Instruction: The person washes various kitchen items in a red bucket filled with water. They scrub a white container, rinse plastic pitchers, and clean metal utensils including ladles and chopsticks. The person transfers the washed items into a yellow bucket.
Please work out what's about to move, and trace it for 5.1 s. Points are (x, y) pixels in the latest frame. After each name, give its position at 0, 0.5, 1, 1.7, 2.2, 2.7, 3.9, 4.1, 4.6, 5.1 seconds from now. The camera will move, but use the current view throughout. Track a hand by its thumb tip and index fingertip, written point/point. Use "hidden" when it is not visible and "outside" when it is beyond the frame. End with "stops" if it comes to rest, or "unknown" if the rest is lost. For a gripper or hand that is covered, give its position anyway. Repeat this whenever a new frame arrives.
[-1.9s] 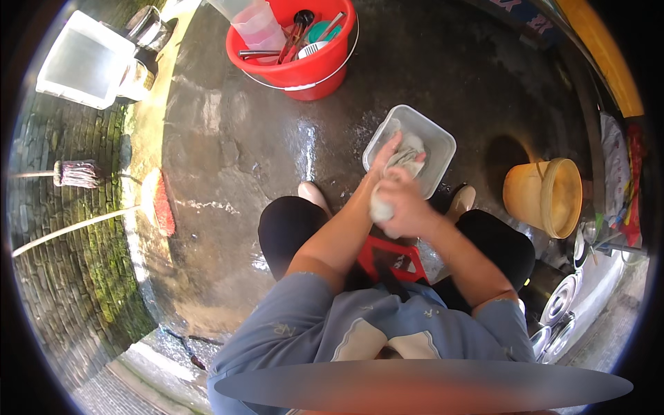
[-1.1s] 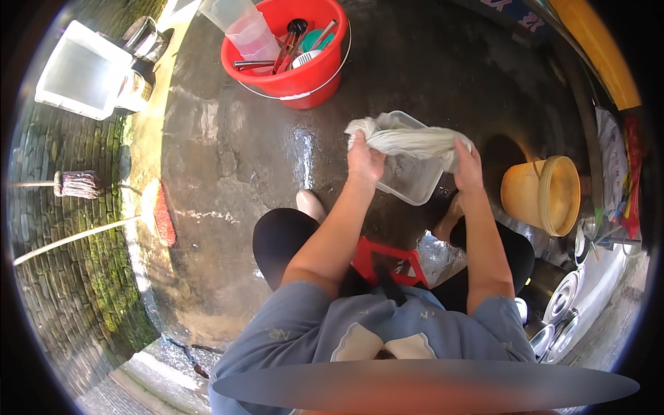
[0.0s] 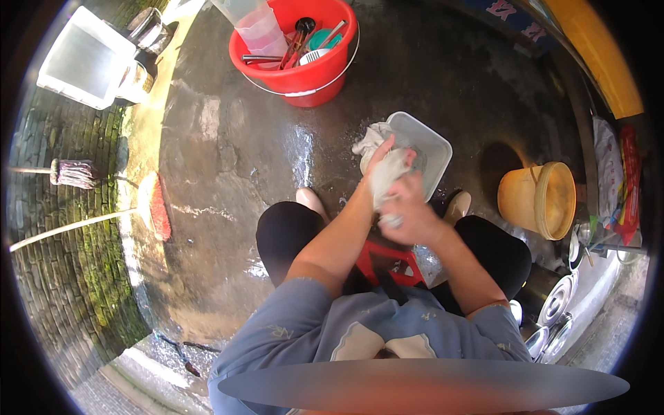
white cloth: (386, 169) (365, 161) (415, 145) (388, 188) (394, 169) (406, 168) (405, 162) (397, 169) (411, 157) (399, 163)
left hand: (389, 136)/(409, 146) (379, 131)/(384, 139) (443, 171)/(423, 166) (387, 153)/(404, 158) (390, 146)/(405, 151) (407, 154)/(419, 157) (390, 145)/(404, 147) (397, 154)/(414, 155) (375, 146)/(378, 155) (369, 162)/(359, 150)
right hand: (392, 210)/(394, 201) (370, 182)/(377, 178) (449, 140)/(422, 135) (367, 216)/(366, 210) (372, 190)/(380, 193) (410, 140)/(418, 141) (407, 158)/(410, 153) (391, 171)/(397, 163) (432, 157)/(439, 153) (379, 164)/(387, 142)

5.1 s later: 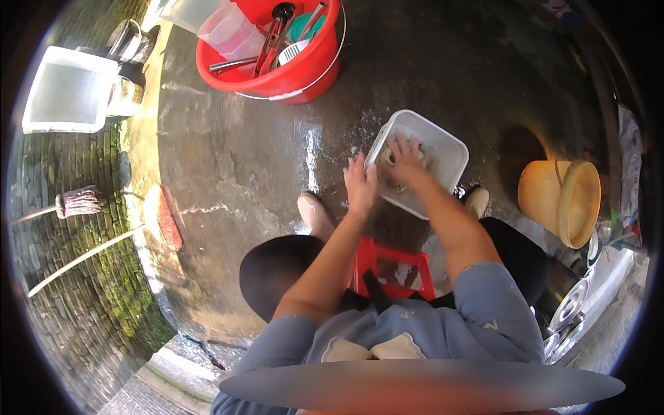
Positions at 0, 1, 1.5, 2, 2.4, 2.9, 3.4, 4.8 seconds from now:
white square plastic container: (417, 164) (419, 165) (419, 163) (416, 163) (405, 165) (268, 174) (222, 189) (222, 189)
red bucket: (272, 45) (272, 45) (272, 45) (272, 45) (272, 45) (272, 45) (272, 45) (356, 112)
left hand: (371, 169)/(359, 155) (373, 181)/(370, 160) (373, 178)/(371, 157) (379, 170)/(374, 153) (369, 158)/(363, 149) (259, 209)/(263, 205) (253, 158)/(263, 161) (315, 175)/(320, 180)
right hand: (383, 166)/(392, 139) (388, 159)/(402, 144) (386, 170)/(394, 155) (416, 127)/(408, 123) (452, 170)/(452, 157) (427, 202)/(418, 188) (375, 176)/(367, 160) (396, 189)/(394, 181)

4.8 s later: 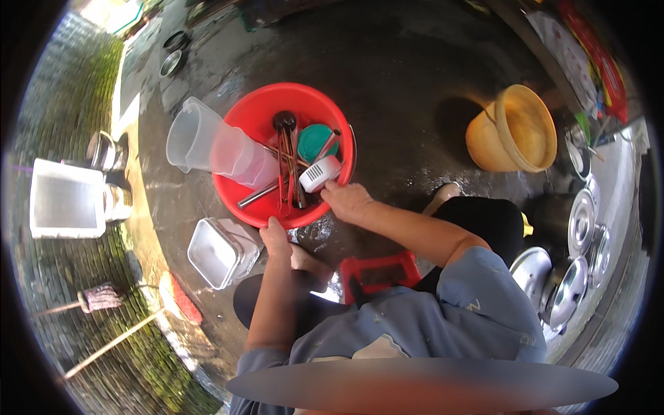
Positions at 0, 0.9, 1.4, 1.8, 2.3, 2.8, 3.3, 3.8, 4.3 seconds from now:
red bucket: (283, 156) (324, 143) (322, 151) stops
yellow bucket: (513, 130) (522, 133) (489, 140) (483, 131) (484, 120) (487, 129) (481, 104) (432, 96) (416, 102)
small yellow plastic cup: hidden (499, 136) (499, 136) (499, 136) (499, 136) (499, 136) (499, 136) (367, 147) (318, 184)
left hand: (273, 214)/(278, 217) (303, 217)/(303, 219) (397, 190)/(402, 193) (418, 144)/(427, 145) (416, 145)/(426, 141) (418, 136)/(429, 134) (395, 106)/(390, 110) (331, 128)/(367, 112) (310, 158)/(303, 155)
right hand: (333, 200)/(331, 195) (526, 153)/(524, 156) (520, 131)/(526, 128) (532, 127)/(543, 117) (507, 127)/(528, 109) (536, 110)/(543, 110) (474, 103)/(505, 77) (393, 127)/(419, 82) (369, 131)/(386, 83)

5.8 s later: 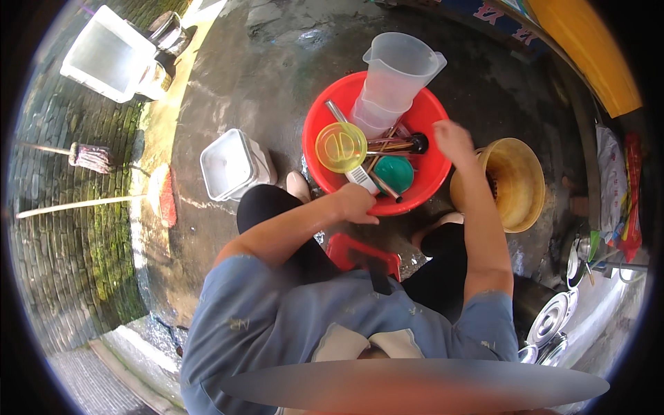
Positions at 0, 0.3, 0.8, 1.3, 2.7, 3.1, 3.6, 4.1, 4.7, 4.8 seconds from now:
small yellow plastic cup: (341, 147) (341, 147) (352, 160) (345, 160) (320, 144) stops
large clear plastic pitcher: (400, 68) (400, 68) (400, 68) (400, 68) (341, 49) (294, 53) (316, 63) (323, 75) (332, 71) (326, 67)
clear plastic pitcher: (383, 102) (383, 102) (383, 102) (383, 102) (383, 102) (383, 102) (397, 123) (395, 95) (390, 23) (390, 27)
left hand: (372, 223)/(365, 207) (381, 191)/(381, 178) (369, 156)/(366, 142) (372, 151)/(364, 140) (346, 93)/(363, 93) (305, 78)/(314, 100) (322, 93)/(314, 101) (334, 94)/(323, 109) (345, 89)/(333, 103) (335, 83)/(327, 100)
right hand: (439, 127)/(436, 126) (407, 118)/(406, 112) (410, 141)/(415, 140) (435, 128)/(433, 129) (349, 105)/(357, 92) (402, 85)/(404, 66) (425, 110)/(425, 104) (402, 69)/(398, 37) (361, 44)/(359, 25) (366, 53)/(360, 31)

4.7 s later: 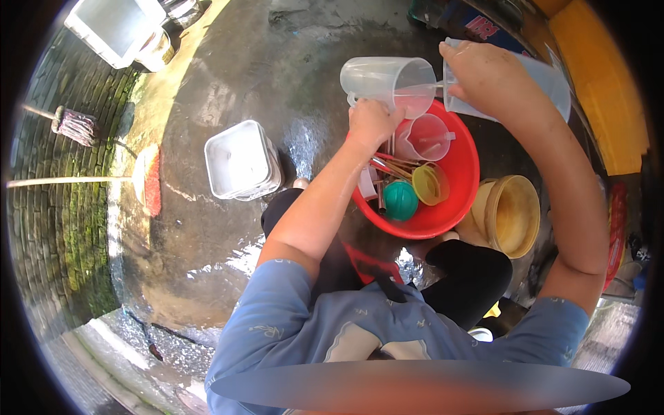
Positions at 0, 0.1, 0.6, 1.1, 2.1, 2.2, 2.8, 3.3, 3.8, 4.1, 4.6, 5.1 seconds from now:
large clear plastic pitcher: (389, 86) (384, 80) (378, 98) (376, 77) (340, 69) (340, 68) (345, 68) (350, 70) (339, 70) (337, 69) (334, 69) (340, 70)
clear plastic pitcher: (508, 85) (510, 90) (522, 183) (525, 203) (391, 184) stops
clear plastic pitcher: (423, 139) (423, 139) (423, 139) (423, 139) (423, 139) (423, 139) (403, 143) (419, 147) (419, 134) (393, 146) (443, 140) (412, 150)
left hand: (401, 109)/(381, 119) (393, 100)/(376, 115) (375, 142)/(365, 136) (369, 126)/(361, 119) (344, 81)/(349, 94) (345, 79)/(351, 93) (349, 81)/(358, 98) (355, 82)/(362, 98) (344, 80)/(353, 95) (342, 80)/(351, 94) (339, 79)/(347, 92) (343, 78)/(355, 95)
right hand: (457, 81)/(459, 62) (461, 92)/(460, 69) (518, 172)/(531, 150) (537, 200)/(543, 195) (384, 145)/(384, 139) (387, 144)/(388, 138) (424, 136)/(419, 132) (437, 140)/(441, 140) (431, 153)/(436, 123) (404, 159)/(399, 120) (401, 135)/(398, 121) (396, 169)/(390, 155)

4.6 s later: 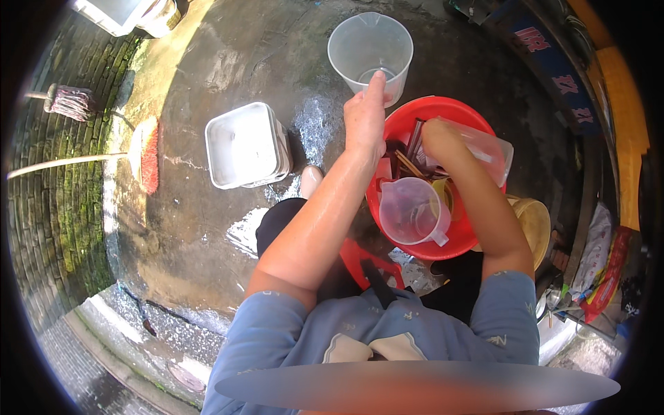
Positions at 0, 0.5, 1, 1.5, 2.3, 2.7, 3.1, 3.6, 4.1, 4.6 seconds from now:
large clear plastic pitcher: (370, 58) (377, 61) (361, 60) (377, 56) (529, 237) (531, 243) (552, 234) (572, 206) (469, 96) (504, 129)
clear plastic pitcher: (474, 155) (440, 160) (442, 164) (433, 151) (473, 159) (473, 164) (470, 141) (457, 152) (487, 153) hidden
left hand: (380, 76)/(383, 89) (385, 76)/(394, 96) (367, 79)/(377, 96) (383, 78)/(393, 95) (459, 160)/(468, 170) (468, 161)/(470, 169) (481, 170)/(457, 177) (480, 169)/(454, 174) (453, 114)/(433, 129) (483, 196)/(500, 184)
right hand: (430, 141)/(429, 123) (420, 179)/(417, 162) (404, 142)/(408, 137) (437, 127)/(442, 124) (554, 208)/(561, 205) (550, 210)/(558, 210) (570, 203)/(579, 201) (551, 173)/(567, 168) (518, 176)/(519, 170) (494, 164)/(488, 155)

